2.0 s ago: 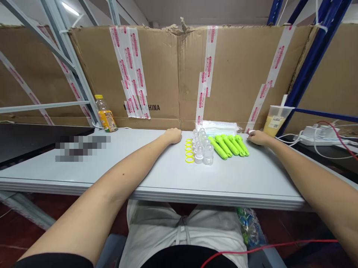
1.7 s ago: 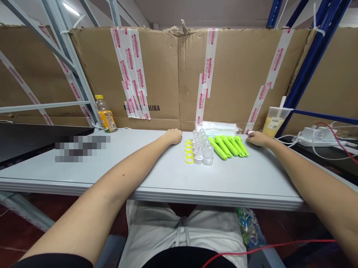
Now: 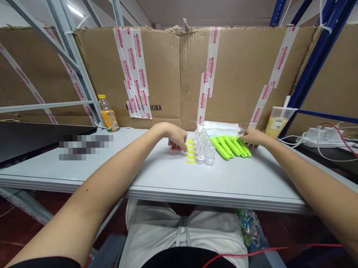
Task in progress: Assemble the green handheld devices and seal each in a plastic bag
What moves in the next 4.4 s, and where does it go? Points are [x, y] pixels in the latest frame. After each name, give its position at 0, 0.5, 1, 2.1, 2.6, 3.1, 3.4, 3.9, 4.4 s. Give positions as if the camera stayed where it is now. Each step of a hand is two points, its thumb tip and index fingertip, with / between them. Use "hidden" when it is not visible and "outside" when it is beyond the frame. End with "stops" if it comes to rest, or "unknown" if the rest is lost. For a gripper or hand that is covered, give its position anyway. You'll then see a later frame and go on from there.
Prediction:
green plastic handle: [244, 147] [245, 146] [239, 122] [220, 131] [221, 130] [223, 123] [227, 121] [224, 125] [218, 128]
yellow ring: [191, 161] [190, 161] [200, 122] [206, 123] [209, 123] [213, 113] [218, 111] [216, 117] [213, 123]
left hand: [187, 152]/[178, 152] [189, 164]/[183, 161] [203, 123]/[191, 124] [210, 122]/[202, 121] [204, 124]/[207, 125] [200, 125]/[209, 120] [203, 127]/[214, 118] [208, 125]/[215, 119] [206, 118]/[214, 123]
right hand: [238, 141]/[242, 140] [239, 142]/[242, 142] [233, 121]/[234, 105] [216, 135]/[209, 122] [216, 135]/[211, 122] [214, 120]/[215, 113] [217, 114]/[220, 110] [212, 119]/[218, 115] [213, 133]/[211, 121]

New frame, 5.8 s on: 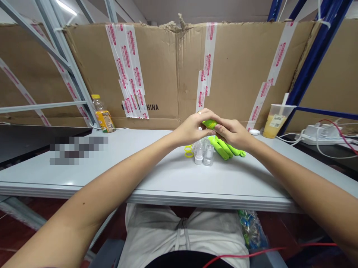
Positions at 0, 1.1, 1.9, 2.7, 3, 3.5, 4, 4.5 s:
green plastic handle: [216, 127] [217, 122] [226, 120] [222, 126] [221, 130] [220, 130] [231, 125] [226, 126]
yellow ring: [213, 124] [215, 120] [223, 117] [218, 123] [215, 127] [214, 127] [230, 113] [222, 118]
white spray nozzle: [199, 157] [199, 157] [199, 157] [198, 129] [202, 121] [200, 123] [229, 98] [216, 107]
clear plastic cap: [208, 156] [208, 156] [208, 156] [208, 156] [208, 156] [208, 156] [208, 156] [207, 130]
left hand: [219, 132]/[221, 123] [216, 126]/[216, 117] [201, 130]/[201, 127] [197, 128]/[192, 125] [198, 118]/[191, 116] [204, 128]/[198, 119] [211, 152]/[214, 144] [204, 128]/[196, 124]
right hand: [214, 126]/[218, 134] [215, 126]/[218, 132] [222, 123]/[222, 124] [218, 129]/[217, 128] [216, 133]/[215, 131] [215, 134]/[214, 131] [225, 118]/[228, 110] [221, 126]/[220, 109]

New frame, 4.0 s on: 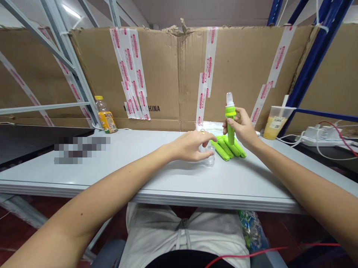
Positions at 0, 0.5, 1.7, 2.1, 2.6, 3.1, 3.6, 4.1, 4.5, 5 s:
green plastic handle: [231, 127] [227, 127] [220, 133] [220, 133] [221, 132] [220, 131] [214, 133] [215, 132] [214, 132] [225, 141]
yellow ring: [230, 115] [223, 120] [215, 130] [214, 131] [215, 129] [214, 128] [208, 132] [210, 131] [210, 131] [216, 136]
white spray nozzle: [229, 100] [216, 108] [205, 126] [203, 127] [204, 124] [203, 125] hidden hidden hidden hidden
clear plastic cap: [209, 156] [208, 131] [200, 125] [198, 125] [200, 123] [200, 124] [198, 132] [200, 130] [201, 130] hidden
left hand: [212, 153]/[214, 145] [205, 129]/[198, 125] [200, 118]/[194, 121] [203, 131]/[200, 125] [204, 126]/[199, 124] [203, 127]/[199, 126] [205, 136]/[202, 130] [206, 137]/[204, 127] [205, 135]/[204, 128] [205, 135]/[213, 133]
right hand: [226, 119]/[228, 111] [222, 127]/[220, 110] [216, 136]/[207, 123] [216, 136]/[206, 124] [216, 135]/[208, 122] [216, 135]/[209, 125] [213, 135]/[207, 127] [213, 135]/[208, 125] [212, 137]/[208, 126] [218, 137]/[224, 146]

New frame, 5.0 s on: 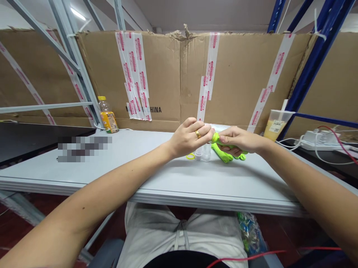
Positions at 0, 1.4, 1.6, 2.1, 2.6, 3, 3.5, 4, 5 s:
green plastic handle: [225, 143] [225, 141] [225, 133] [193, 112] [196, 113] [195, 114] [195, 115] [196, 117] [199, 121]
yellow ring: [216, 138] [213, 135] [207, 126] [181, 114] [184, 114] [183, 115] [185, 115] [185, 115] [188, 118]
clear plastic bag with green-striped insert: hidden hidden hidden [213, 128] [215, 130] [221, 127] [229, 127] [229, 134] [233, 140]
left hand: [205, 137]/[213, 135] [208, 136]/[211, 131] [201, 127]/[203, 122] [178, 120]/[179, 113] [179, 121]/[180, 114] [179, 121]/[180, 114] [180, 121]/[182, 114] [179, 119]/[182, 113] [182, 121]/[185, 115]
right hand: [218, 139]/[223, 148] [213, 137]/[227, 143] [217, 119]/[220, 135] [216, 133]/[215, 127] [214, 134]/[212, 130] [220, 122]/[219, 123] [226, 118]/[225, 120] [223, 125]/[224, 126] [231, 133]/[215, 123]

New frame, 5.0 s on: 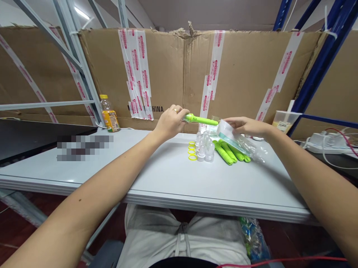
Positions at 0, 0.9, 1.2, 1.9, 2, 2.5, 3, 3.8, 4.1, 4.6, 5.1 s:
green plastic handle: [202, 121] [203, 91] [219, 90] [220, 101] [221, 102] [236, 99] [242, 112] [226, 104] [205, 112] [213, 124] [226, 137]
yellow ring: [191, 118] [195, 109] [206, 112] [208, 118] [208, 119] [216, 119] [219, 126] [203, 113] [190, 110] [199, 116] [212, 125]
white spray nozzle: hidden [190, 122] [199, 127] [200, 131] [200, 131] [206, 132] [200, 125] [192, 115] [194, 115] [198, 116] [201, 117]
clear plastic cap: hidden [189, 123] [198, 128] [199, 132] [199, 132] [205, 132] [205, 134] [190, 117] [181, 109] [187, 109] [199, 116]
clear plastic bag with green-striped insert: [238, 141] [240, 135] [238, 140] [241, 151] [241, 151] [245, 148] [247, 151] [248, 148] [255, 149] [248, 154] [246, 156]
left hand: [185, 121]/[189, 114] [198, 114]/[195, 118] [209, 118]/[209, 120] [210, 123]/[213, 126] [210, 124]/[212, 127] [218, 127]/[215, 127] [220, 133]/[215, 132] [205, 121]/[202, 115] [186, 113]/[190, 107] [191, 118]/[197, 107] [201, 121]/[204, 112]
right hand: [236, 134]/[219, 123] [232, 124]/[234, 123] [224, 128]/[221, 128] [222, 139]/[212, 133] [223, 140]/[211, 132] [221, 132]/[214, 130] [217, 135]/[210, 137] [227, 128]/[218, 129] [233, 130]/[223, 131] [223, 138]/[220, 140] [219, 138]/[221, 139]

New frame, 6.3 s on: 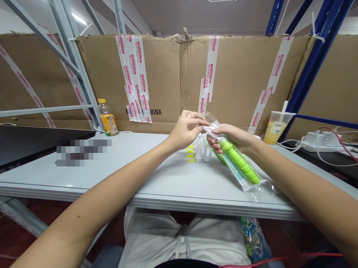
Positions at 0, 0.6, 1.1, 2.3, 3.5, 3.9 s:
green plastic handle: [239, 161] [207, 171] [208, 173] [208, 165] [212, 164] [212, 166]
yellow ring: [227, 147] [206, 150] [207, 151] [207, 147] stops
white spray nozzle: [216, 136] [205, 136] [206, 136] [207, 132] stops
clear plastic cap: [214, 133] [205, 134] [206, 134] [207, 130] stops
clear plastic bag with green-striped insert: [238, 160] [207, 165] [208, 168] [207, 160] [211, 160] [211, 161]
left hand: [202, 126]/[210, 126] [212, 122]/[205, 125] [211, 123]/[205, 120] [204, 122]/[204, 119] [207, 122]/[200, 120] [208, 123]/[206, 129]
right hand: [211, 132]/[208, 134] [204, 122]/[199, 130] [208, 122]/[211, 130] [213, 121]/[213, 119] [215, 124]/[211, 123] [213, 125]/[214, 122]

